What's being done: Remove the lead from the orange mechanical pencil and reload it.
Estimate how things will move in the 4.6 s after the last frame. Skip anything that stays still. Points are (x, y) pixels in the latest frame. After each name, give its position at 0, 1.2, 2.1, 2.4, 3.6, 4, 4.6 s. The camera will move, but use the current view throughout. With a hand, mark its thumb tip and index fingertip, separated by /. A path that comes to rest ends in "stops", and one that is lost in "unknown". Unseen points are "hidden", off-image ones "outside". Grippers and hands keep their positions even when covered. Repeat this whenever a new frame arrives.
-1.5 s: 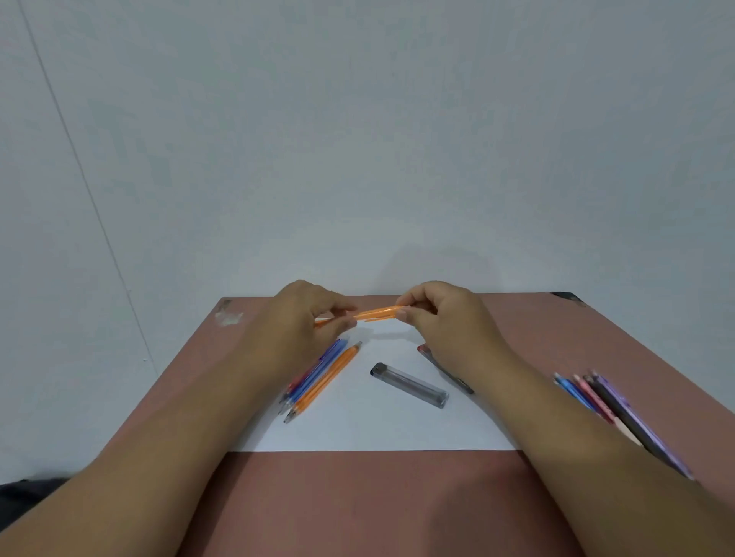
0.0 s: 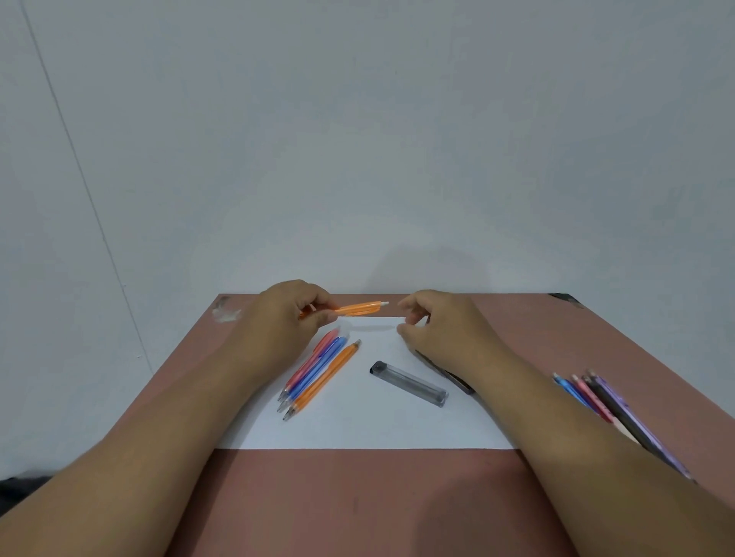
orange mechanical pencil: (341, 311) (341, 310) (383, 305) (383, 321) (360, 325) stops
clear lead case with black cap: (409, 384) (409, 384) (409, 384) (409, 384) (399, 383) (390, 347) (384, 334)
small white pencil eraser: (385, 303) (414, 333) (406, 336) stops
left hand: (332, 307)/(337, 306) (333, 310)/(338, 305) (323, 306)/(328, 303) (316, 310)/(326, 310) (306, 313)/(316, 321) (338, 296)/(354, 296) (359, 291)/(376, 289)
right hand: (405, 323)/(397, 305) (431, 331)/(422, 340) (425, 297)/(415, 300) (425, 312)/(412, 317) (378, 386)/(392, 374) (372, 335)/(383, 336) (371, 322)/(379, 314)

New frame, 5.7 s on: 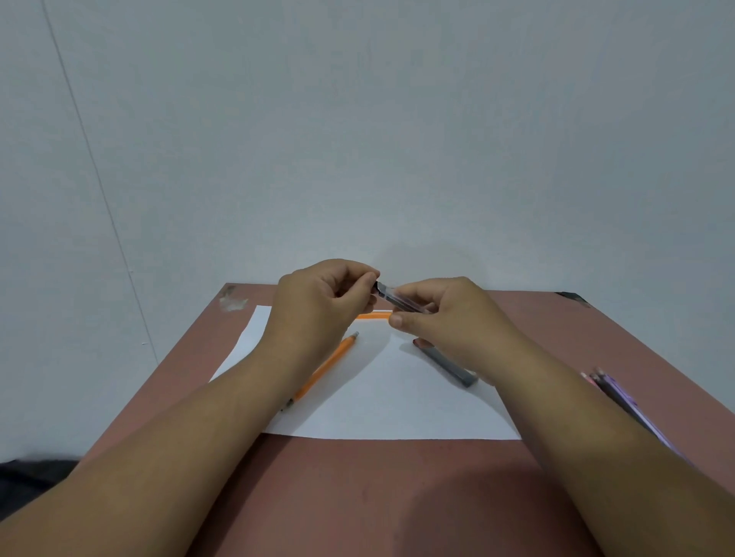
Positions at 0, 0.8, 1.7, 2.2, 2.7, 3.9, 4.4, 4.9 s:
clear lead case with black cap: (404, 303) (409, 293) (410, 285) (404, 297) (401, 286) (403, 276) (403, 279) (415, 287)
left hand: (367, 278)/(379, 278) (377, 299)/(393, 301) (330, 247)/(384, 303) (318, 244)/(385, 301) (318, 242)/(387, 301) (317, 242)/(386, 300) (329, 252)/(369, 285) (355, 285)/(361, 294)
right hand: (388, 316)/(382, 301) (433, 321)/(398, 277) (423, 293)/(393, 229) (416, 285)/(377, 282) (412, 276)/(369, 254) (413, 279)/(373, 206) (412, 277)/(376, 217) (421, 293)/(409, 231)

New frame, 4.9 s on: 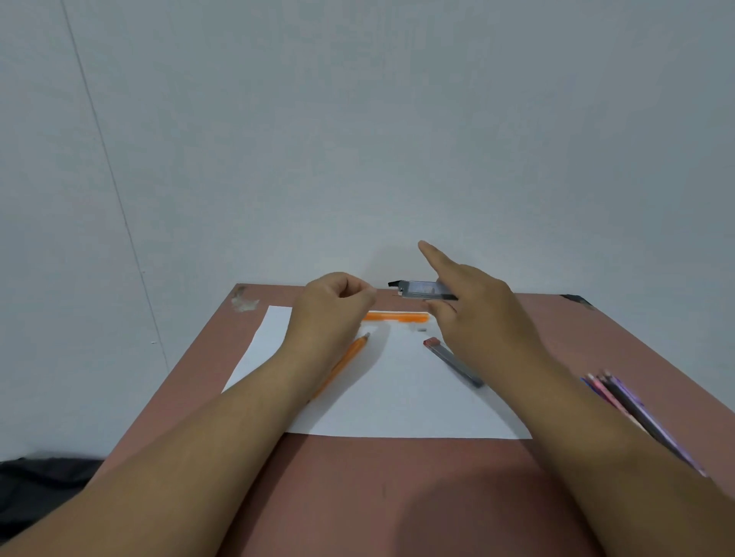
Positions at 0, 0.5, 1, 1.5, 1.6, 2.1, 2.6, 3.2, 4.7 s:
clear lead case with black cap: (426, 289) (437, 293) (434, 293) (436, 293) (436, 293) (440, 292) (442, 291) (445, 286) (442, 301)
left hand: (369, 286)/(376, 296) (395, 294)/(396, 296) (389, 289)/(393, 295) (382, 286)/(390, 290) (383, 284)/(388, 287) (377, 278)/(384, 281) (362, 269)/(370, 276) (368, 268)/(375, 274) (354, 267)/(363, 273)
right hand: (433, 295)/(422, 235) (437, 301)/(442, 239) (436, 302)/(438, 238) (436, 302)/(441, 239) (435, 301)/(442, 239) (438, 300)/(447, 240) (441, 297)/(449, 241) (440, 290)/(450, 242) (420, 300)/(443, 259)

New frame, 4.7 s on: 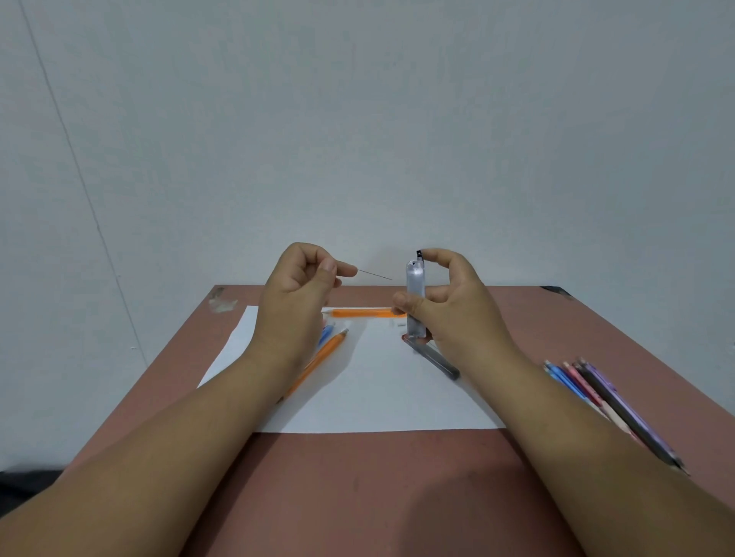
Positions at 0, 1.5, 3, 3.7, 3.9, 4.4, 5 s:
orange mechanical pencil: (366, 312) (366, 312) (380, 312) (356, 286) (360, 282) stops
clear lead case with black cap: (416, 294) (385, 377) stops
thin pencil lead: (370, 273) (368, 287) (422, 273) (420, 252) (424, 250) (415, 254) (404, 262)
left hand: (326, 263)/(334, 268) (337, 269)/(344, 278) (370, 305)/(372, 309) (357, 288)/(359, 280) (358, 288)/(366, 276) stops
right hand: (393, 293)/(416, 252) (388, 310)/(391, 307) (423, 287)/(415, 292) (409, 268)/(410, 263) (412, 266)/(408, 263) (406, 269)/(400, 261) (395, 276)/(392, 269)

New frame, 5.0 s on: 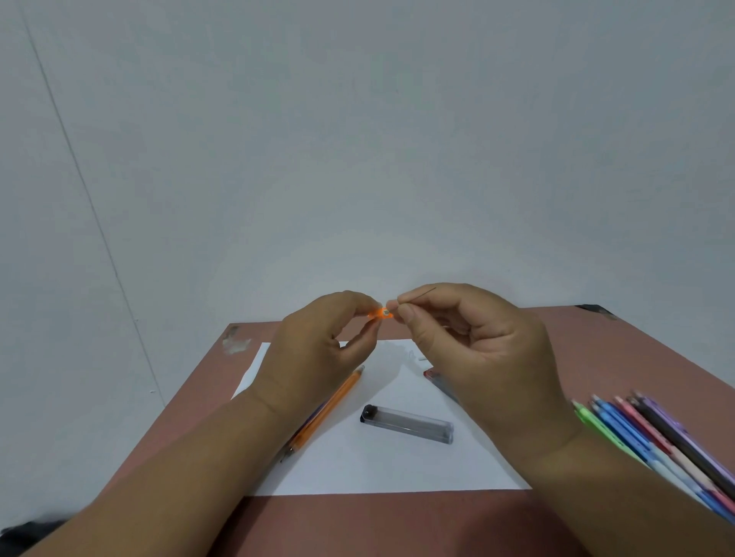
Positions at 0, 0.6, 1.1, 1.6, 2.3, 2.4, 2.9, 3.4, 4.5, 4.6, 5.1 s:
orange mechanical pencil: (376, 315) (377, 315) (375, 318) (377, 318) (364, 313) (360, 313) (359, 319) (360, 321) (366, 319) (366, 319) (356, 316)
thin pencil lead: (417, 296) (410, 299) (399, 306) hidden hidden hidden hidden hidden hidden hidden hidden
small white pencil eraser: (423, 358) (423, 358) (423, 358) (423, 358) (423, 358) (423, 358) (420, 356) hidden (414, 310) (414, 311) (402, 307)
left hand: (373, 319)/(379, 306) (374, 320)/(380, 308) (370, 324)/(378, 310) (375, 325)/(380, 315) (362, 317)/(369, 303) (357, 318)/(369, 303) (362, 324)/(368, 312) (364, 325)/(371, 314) (360, 327)/(366, 316) (358, 327)/(365, 316) (352, 320)/(356, 313)
right hand: (408, 312)/(403, 305) (411, 311)/(404, 301) (410, 312)/(403, 304) (413, 314)/(406, 301) (432, 331)/(417, 318) (436, 342)/(424, 328) (444, 356)/(439, 373) (444, 328)/(434, 343) (428, 312)/(421, 315) (429, 311)/(420, 316) (424, 308)/(421, 276)

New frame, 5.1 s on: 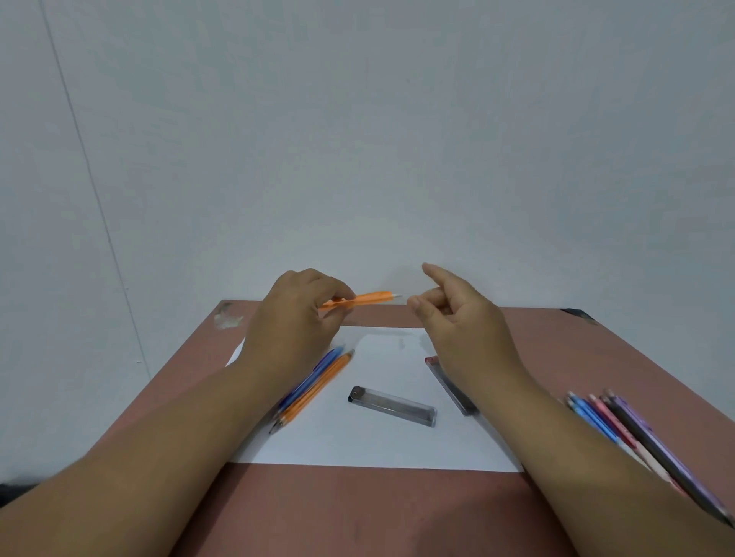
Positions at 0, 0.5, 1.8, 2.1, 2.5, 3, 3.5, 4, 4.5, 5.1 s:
orange mechanical pencil: (350, 301) (343, 299) (355, 302) (360, 302) (412, 297) (481, 313) stops
small clear pencil cap: (402, 343) hidden (404, 301) (410, 295) (470, 278) (537, 280) stops
left hand: (346, 304)/(350, 298) (340, 295)/(345, 290) (348, 306)/(353, 297) (356, 307)/(360, 298) (400, 315)/(393, 304) (383, 291)/(406, 327) (378, 287)/(416, 336) (382, 289)/(422, 336) (383, 290)/(421, 340) (383, 290)/(419, 343)
right hand: (418, 297)/(418, 267) (402, 330)/(390, 326) (413, 299)/(409, 292) (418, 292)/(413, 289) (449, 272)/(434, 278) (529, 273)/(512, 288) (530, 281)/(519, 298) stops

